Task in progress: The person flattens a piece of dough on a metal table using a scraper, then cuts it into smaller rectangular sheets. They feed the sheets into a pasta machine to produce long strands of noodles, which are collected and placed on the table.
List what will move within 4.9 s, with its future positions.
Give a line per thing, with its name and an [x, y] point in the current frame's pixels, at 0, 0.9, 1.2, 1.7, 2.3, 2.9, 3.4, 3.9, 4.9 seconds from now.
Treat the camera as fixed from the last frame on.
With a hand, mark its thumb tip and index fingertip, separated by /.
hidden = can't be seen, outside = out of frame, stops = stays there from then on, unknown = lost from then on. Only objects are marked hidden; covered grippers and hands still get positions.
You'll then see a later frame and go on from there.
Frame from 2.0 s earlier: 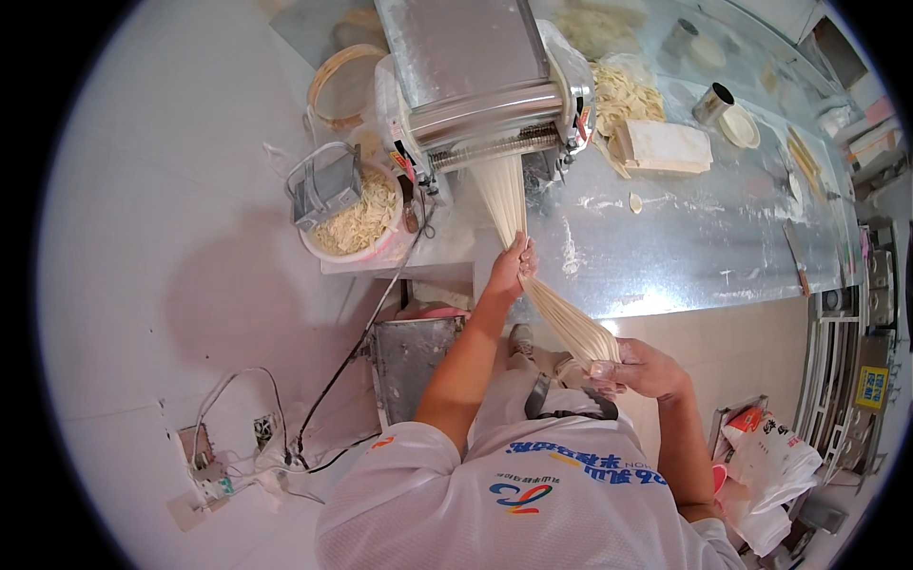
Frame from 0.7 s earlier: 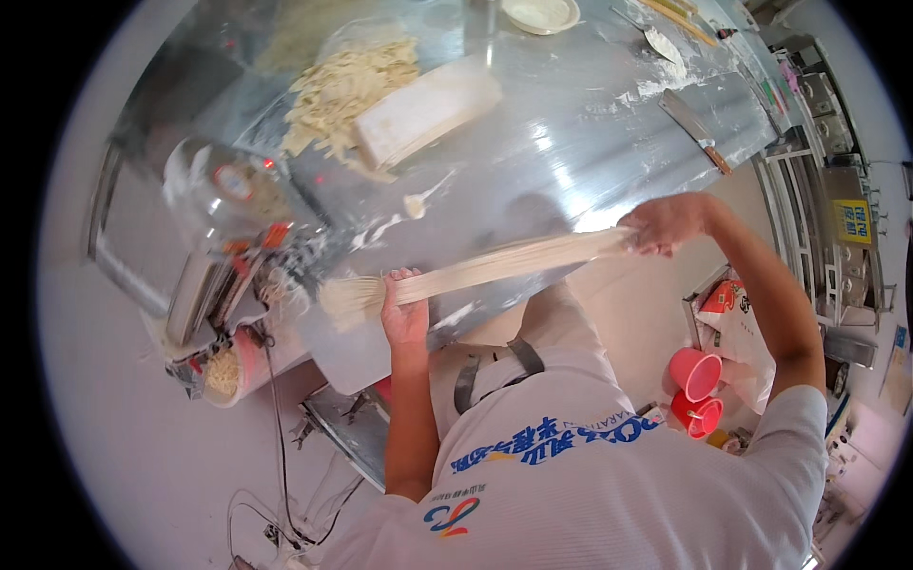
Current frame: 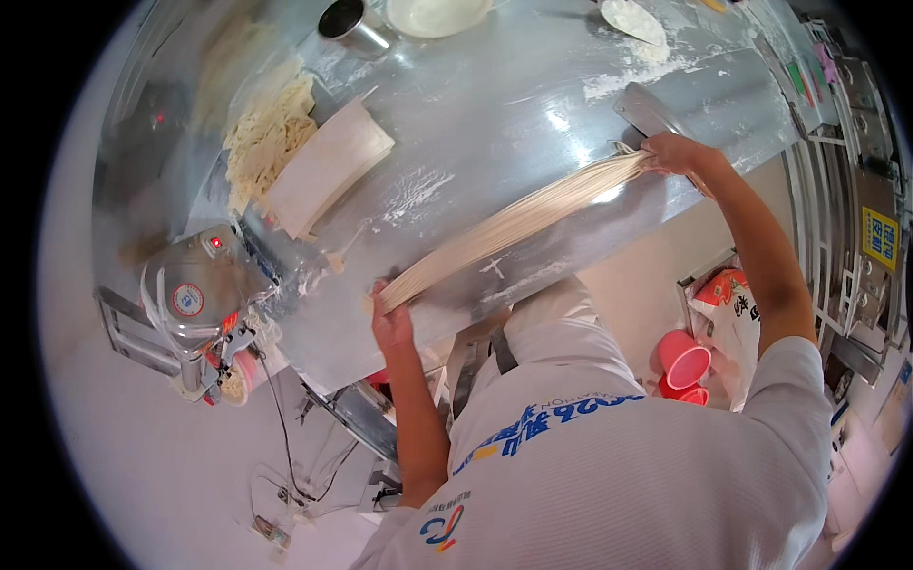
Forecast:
bundle of noodles: [514, 225] [466, 251] stops
rectangular dough sheet: [328, 167] [322, 174] [326, 163] [342, 160] [321, 344] [180, 384] [129, 324] [151, 299] [171, 312]
left hand: [373, 294]/[375, 285] [299, 215]/[286, 229] [304, 207]/[286, 221] [292, 228]/[290, 224] [323, 396]/[327, 390] [133, 386]/[139, 366] [106, 339]/[98, 328] [119, 313]/[115, 302] [142, 310]/[124, 305]
right hand: [646, 166]/[652, 158] [664, 124]/[664, 111] [425, 130]/[425, 117] [378, 116]/[390, 105] [314, 312]/[315, 306] [158, 437]/[142, 405] [132, 340]/[126, 321] [209, 394]/[205, 382] [240, 371]/[237, 359]

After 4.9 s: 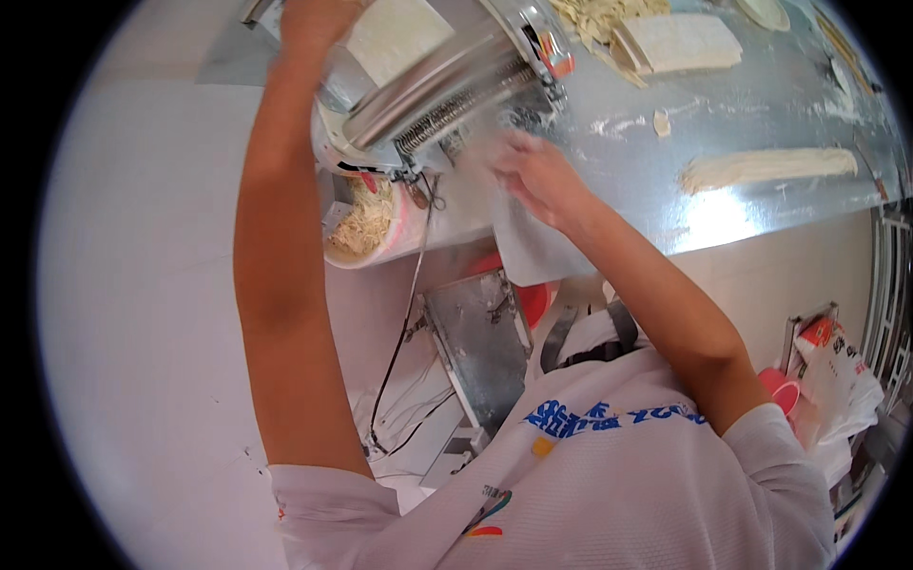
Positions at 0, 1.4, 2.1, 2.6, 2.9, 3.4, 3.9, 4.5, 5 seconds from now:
rectangular dough sheet: [398, 34] [414, 34] stops
bundle of noodles: hidden hidden hidden [494, 128] [500, 127] [503, 144] [512, 152] [522, 160] [524, 171]
left hand: outside [379, 15]/[367, 22] [482, 149]/[478, 146] [510, 139]/[498, 126] [531, 152]/[526, 139] [521, 210]/[520, 206] [503, 132]/[507, 120] [514, 128]/[522, 116] [512, 131]/[527, 121]
right hand: [495, 149]/[485, 139] [527, 176]/[527, 147] [516, 129]/[521, 90] [496, 133]/[499, 123] [490, 144]/[501, 131] [501, 166]/[505, 168] [517, 184]/[522, 185] [534, 210]/[544, 213] [541, 231]/[553, 235]

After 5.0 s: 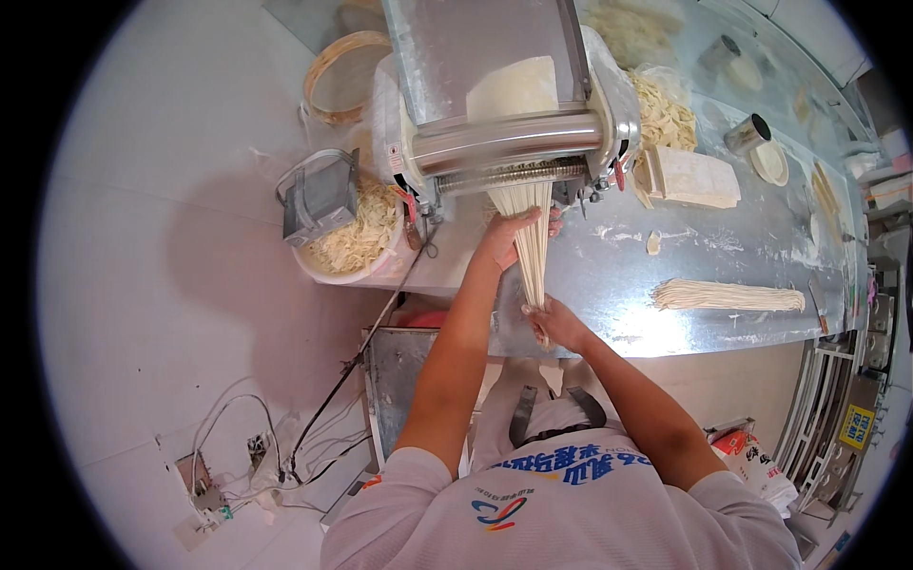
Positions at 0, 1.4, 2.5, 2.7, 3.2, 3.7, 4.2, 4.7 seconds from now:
bundle of noodles: [531, 249] [531, 290] [545, 321] [548, 329] [554, 351] [570, 369] [619, 373] [727, 305]
left hand: [539, 211]/[550, 205] [531, 204]/[545, 208] [536, 220]/[547, 231] [537, 230]/[548, 241] [543, 253]/[551, 264] [548, 284]/[558, 295] [564, 292]/[570, 303] [643, 273]/[644, 274]
right hand: [525, 309]/[533, 315] [536, 376]/[541, 377] [558, 426]/[557, 424] [565, 437]/[568, 437] [575, 465]/[578, 466] [613, 490]/[608, 485] [682, 455]/[671, 451] [790, 330]/[791, 326]

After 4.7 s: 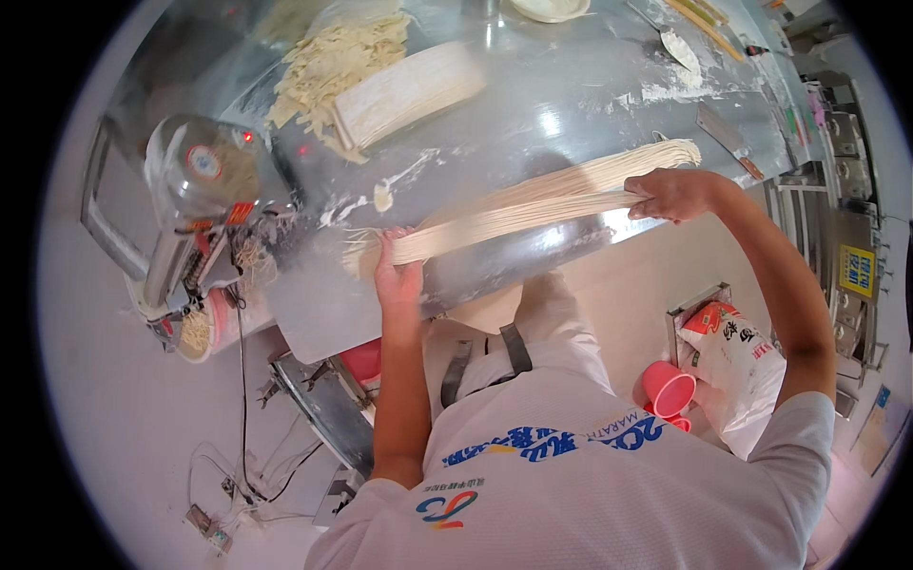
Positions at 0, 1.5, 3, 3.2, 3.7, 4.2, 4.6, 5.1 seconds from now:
bundle of noodles: [506, 221] [534, 205] hidden hidden hidden hidden hidden hidden
rectangular dough sheet: [408, 91] [405, 93] [104, 210] [120, 205] [126, 210] hidden hidden hidden
left hand: [381, 238]/[385, 237] [374, 134]/[356, 140] [128, 221]/[127, 217] [141, 214]/[138, 215] [134, 219]/[129, 201] [131, 234]/[130, 201] [132, 234]/[133, 200] [140, 241]/[139, 212]
right hand: [631, 216]/[642, 205] [468, 76]/[486, 64] [70, 186]/[72, 173] [87, 178]/[89, 164] [103, 156]/[94, 148] [214, 294]/[212, 273] [208, 269]/[213, 234] [203, 269]/[215, 229]

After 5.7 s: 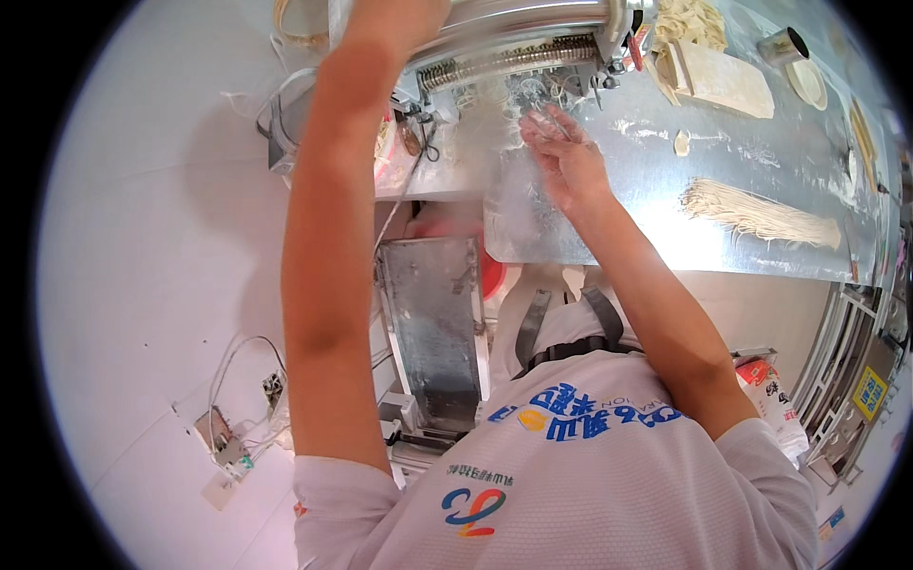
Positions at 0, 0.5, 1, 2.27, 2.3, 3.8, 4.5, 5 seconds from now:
bundle of noodles: hidden [526, 89] [523, 93] [520, 114] [521, 114] [515, 139] [528, 172] [541, 176]
left hand: outside [503, 116]/[486, 105] [522, 99]/[512, 84] [528, 211]/[519, 208] [526, 202]/[517, 199] outside [512, 111]/[524, 108] [535, 97]/[556, 92]
right hand: [533, 142]/[542, 109] [546, 105]/[569, 68] [535, 92]/[539, 81] [507, 139]/[515, 146] [507, 139]/[516, 148] [516, 214]/[531, 228] [531, 258]/[547, 270] [543, 280]/[559, 290]

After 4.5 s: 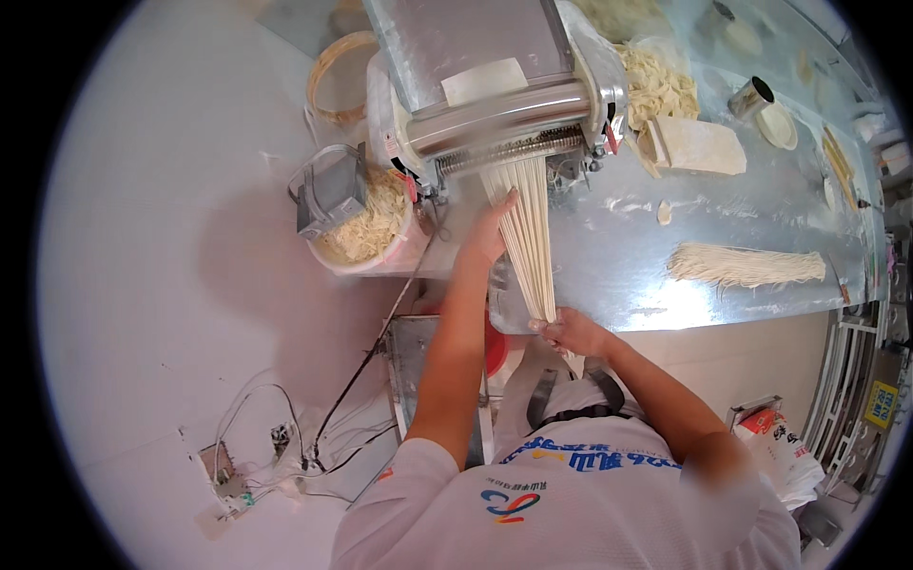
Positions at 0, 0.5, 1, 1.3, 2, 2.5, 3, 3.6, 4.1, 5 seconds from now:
bundle of noodles: [529, 249] [549, 253] [548, 258] [543, 260] [538, 264] [534, 259] [536, 270] [621, 276] [689, 275] [707, 287]
left hand: [516, 195]/[526, 193] [535, 182]/[553, 177] [535, 187]/[551, 193] [533, 200]/[546, 205] [535, 231]/[549, 238] [541, 251]/[553, 257] [548, 272]/[558, 277] [559, 239]/[567, 238] [643, 244]/[646, 245] [637, 204]/[625, 195]
right hand: [533, 326]/[548, 337] [544, 345]/[559, 354] [548, 359]/[560, 366] [557, 365]/[571, 372] [570, 378]/[585, 385] [579, 385]/[590, 391] [598, 392]/[607, 396] [757, 337]/[771, 340] [805, 280]/[812, 282] [781, 209]/[774, 202]

